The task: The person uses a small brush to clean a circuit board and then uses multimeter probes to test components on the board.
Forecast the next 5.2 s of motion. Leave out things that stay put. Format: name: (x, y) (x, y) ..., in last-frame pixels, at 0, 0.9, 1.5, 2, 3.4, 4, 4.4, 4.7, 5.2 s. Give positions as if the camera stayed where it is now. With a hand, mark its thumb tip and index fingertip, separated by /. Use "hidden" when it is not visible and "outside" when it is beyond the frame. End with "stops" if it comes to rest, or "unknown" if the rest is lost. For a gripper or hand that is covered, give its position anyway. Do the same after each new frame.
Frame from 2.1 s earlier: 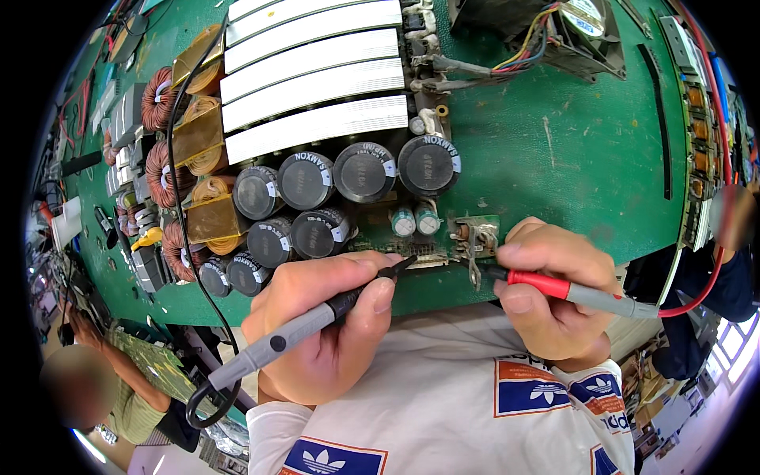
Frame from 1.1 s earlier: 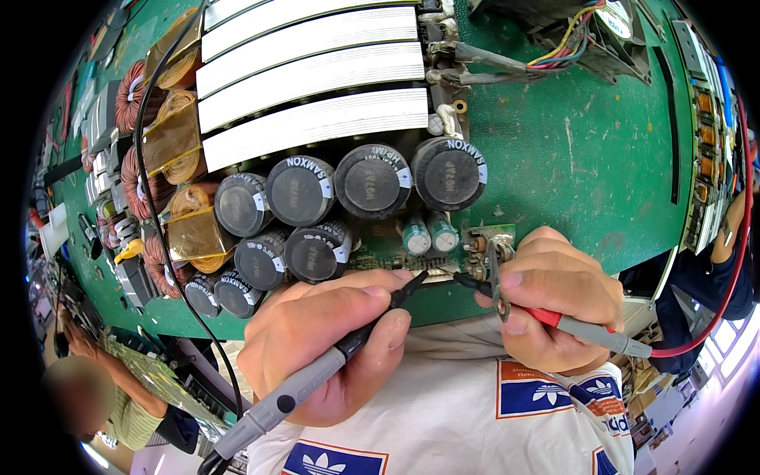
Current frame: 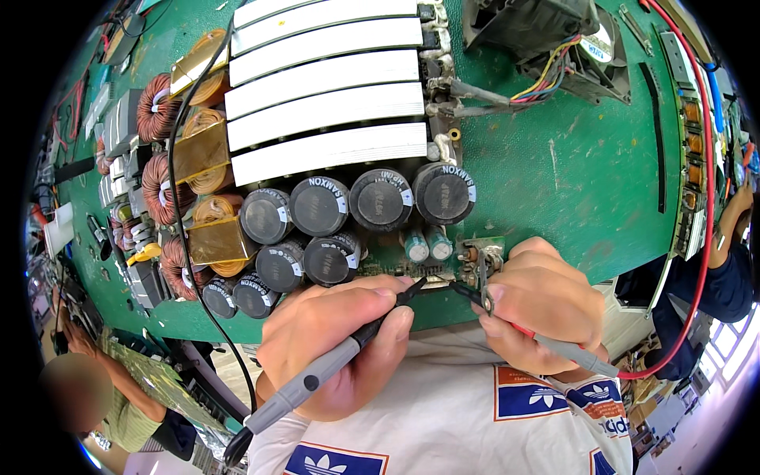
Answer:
black and grey multimeter probe: (335, 361) (338, 277) (318, 307) (316, 333) (329, 351) (376, 373) (394, 321) (379, 314) (391, 308)
red and grey multimeter probe: (540, 340) (518, 281) (539, 299) (544, 316) (545, 324) (503, 370) (483, 335) (679, 342) hidden
left hand: (397, 311)/(374, 293) (392, 269)/(373, 265) (385, 283)/(359, 272) (394, 297)/(365, 281) (390, 309)/(364, 289) (414, 312)/(405, 307) (422, 295)/(414, 287) (420, 286)/(409, 282) (427, 288)/(417, 279)
right hand: (475, 313)/(487, 299) (457, 282)/(470, 267) (471, 292)/(482, 278) (475, 305)/(488, 291) (473, 309)/(491, 292) (457, 327)/(465, 313) (452, 320)/(458, 309) (687, 320)/(709, 310) unknown

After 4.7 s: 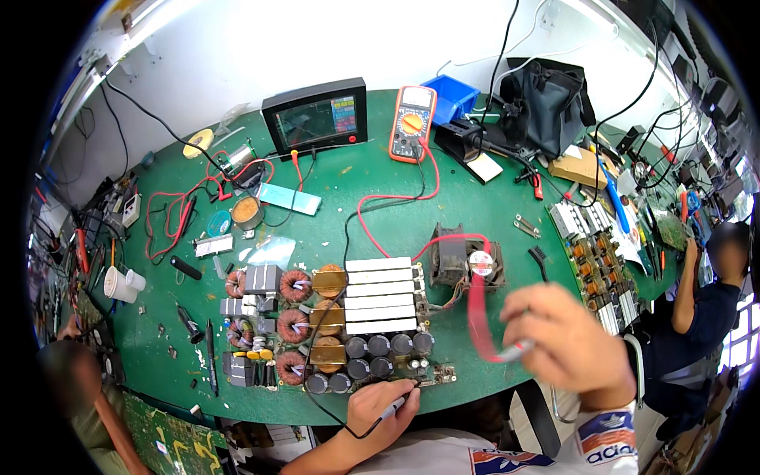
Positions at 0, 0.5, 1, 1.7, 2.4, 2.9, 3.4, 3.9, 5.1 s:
black and grey multimeter probe: (395, 406) (402, 402) (401, 406) (381, 395) (362, 397) (365, 398) (372, 396) (374, 394) (372, 404)
red and grey multimeter probe: (513, 351) (409, 112) (402, 127) (583, 296) (508, 363) (499, 382) (485, 382) (481, 386) (478, 394)
left hand: (416, 392)/(411, 386) (420, 392)/(415, 384) (418, 392)/(414, 388) (408, 386)/(402, 383) (390, 388)/(381, 382) (395, 389)/(383, 382) (403, 386)/(382, 382) (402, 383)/(380, 382) (406, 391)/(389, 382)
right hand: (518, 345)/(512, 334) (411, 124)/(427, 122) (410, 132)/(417, 130) (599, 246)/(570, 307) (498, 367)/(487, 365) (472, 390)/(473, 379) (450, 394)/(454, 379) (444, 399)/(449, 380) (442, 404)/(446, 386)

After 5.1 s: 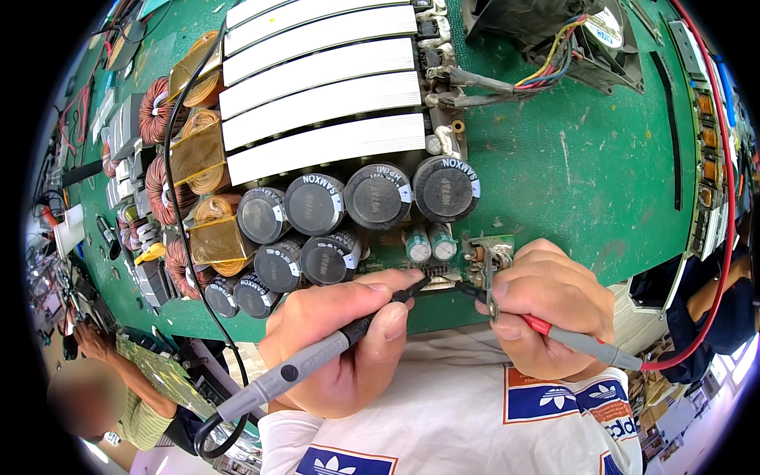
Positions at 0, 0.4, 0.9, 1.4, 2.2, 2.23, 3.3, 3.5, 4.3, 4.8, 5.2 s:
black and grey multimeter probe: (321, 353) (326, 353) (321, 352) (320, 354) (322, 354) (322, 354) (324, 354) (324, 354) (325, 355) (337, 354) (343, 315)
red and grey multimeter probe: (551, 331) (547, 343) (550, 337) (550, 336) (551, 336) (551, 337) (551, 337) (547, 342) (548, 345) (525, 372) (518, 349)
right hand: (475, 320)/(492, 300) (471, 324)/(488, 310) (473, 325)/(491, 306) (471, 323)/(491, 302) (473, 324)/(491, 303) (472, 324)/(491, 303) (472, 321)/(492, 304) (472, 323)/(489, 306) (473, 323)/(487, 304) (465, 335)/(482, 312) (464, 313)/(472, 312)

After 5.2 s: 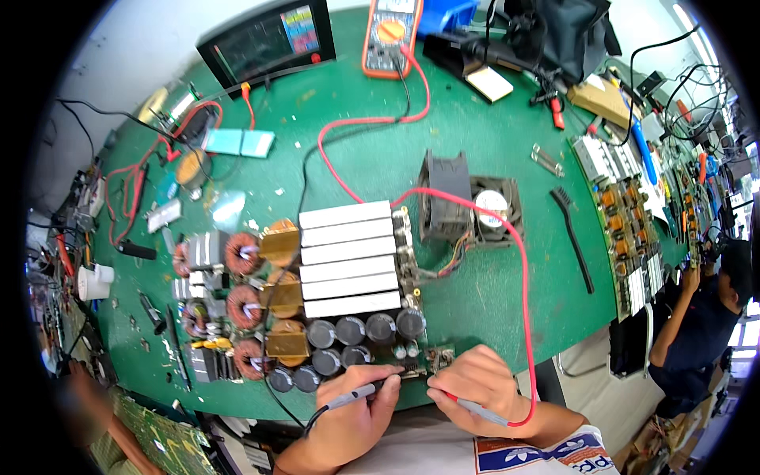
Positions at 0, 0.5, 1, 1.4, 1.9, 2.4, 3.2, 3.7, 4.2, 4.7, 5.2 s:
black and grey multimeter probe: (357, 393) (358, 378) (343, 389) (345, 396) (347, 400) (349, 400) (350, 402) (355, 388) (365, 364) (342, 370) (341, 375)
red and grey multimeter probe: (469, 405) (472, 391) (480, 390) (484, 390) (486, 387) (486, 386) (486, 390) (483, 386) (472, 369) (456, 374) (454, 380)
left hand: (396, 378)/(387, 371) (394, 369)/(382, 367) (390, 369)/(380, 364) (389, 377)/(366, 369) (392, 381)/(367, 368) (393, 382)/(366, 368) (394, 384)/(369, 370) (394, 374)/(385, 370) (392, 364)/(380, 363) (377, 362)/(371, 362) (381, 365)/(372, 364)
right hand: (432, 390)/(434, 383) (431, 383)/(437, 374) (436, 380)/(442, 373) (439, 389)/(444, 377) (439, 392)/(445, 375) (441, 391)/(445, 375) (439, 393)/(443, 377) (437, 383)/(441, 373) (434, 374)/(438, 364) (424, 377)/(430, 367) (425, 380)/(431, 372)

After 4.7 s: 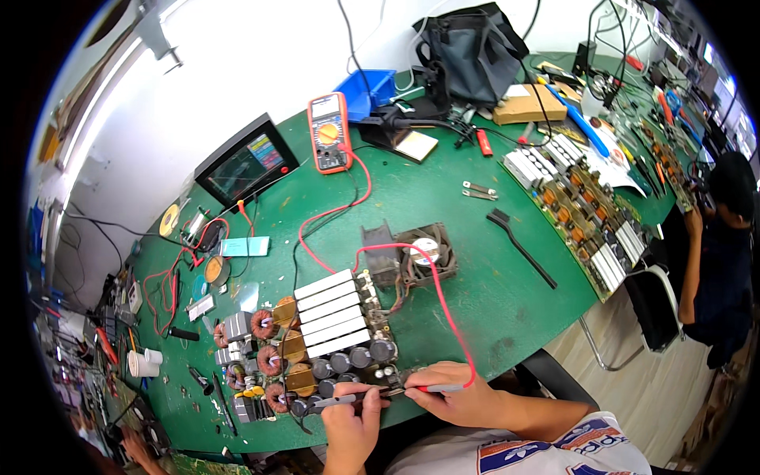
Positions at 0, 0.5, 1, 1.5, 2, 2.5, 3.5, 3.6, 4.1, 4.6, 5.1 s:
black and grey multimeter probe: (346, 399) (344, 402) (355, 408) (344, 417) (343, 411) (345, 416) (358, 409) (356, 406) (342, 410) stops
red and grey multimeter probe: (436, 388) (434, 393) (457, 385) (456, 388) (457, 388) (457, 389) (450, 381) (451, 379) (457, 383) stops
right hand: (409, 394)/(411, 386) (409, 396)/(411, 389) (420, 392)/(422, 384) (425, 401)/(423, 388) (428, 404)/(421, 384) (427, 405)/(421, 385) (419, 389)/(419, 382) (420, 388)/(421, 381) (421, 392)/(423, 382) (425, 403)/(421, 385) (425, 405)/(421, 385)

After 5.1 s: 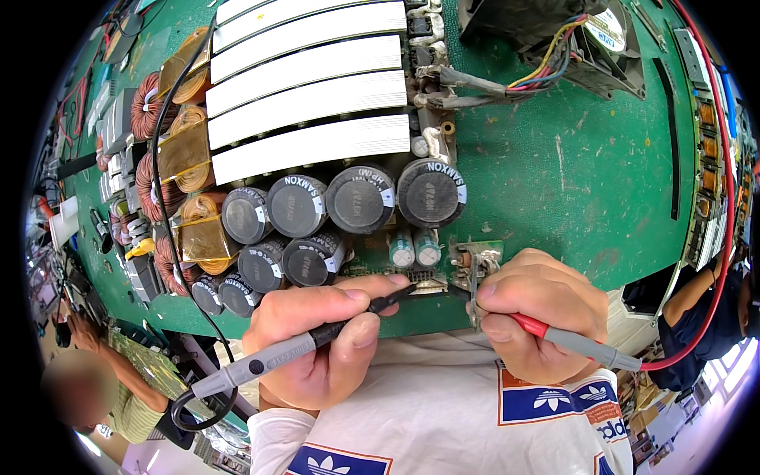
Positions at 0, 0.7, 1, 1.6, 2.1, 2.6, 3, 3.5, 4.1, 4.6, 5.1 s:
black and grey multimeter probe: (297, 346) (324, 324) (334, 276) (327, 285) (318, 321) (312, 363) stops
red and grey multimeter probe: (549, 332) (529, 326) (528, 294) (505, 290) (532, 302) (546, 329) (550, 334) (556, 334) (554, 336) (552, 337) hidden
left hand: (367, 320)/(328, 286) (385, 291)/(368, 282) (385, 267)/(375, 259) (391, 268)/(376, 257) (386, 288)/(368, 278) (383, 333)/(347, 302) (380, 348)/(342, 305) (385, 353)/(343, 305) (394, 350)/(350, 300) (393, 351)/(348, 301) (385, 348)/(347, 299)
right hand: (463, 321)/(483, 298) (462, 303)/(475, 297) (465, 289)/(474, 275) (454, 290)/(461, 274) (464, 288)/(478, 275) (470, 317)/(482, 292) (464, 325)/(481, 301) (473, 323)/(490, 298) stops

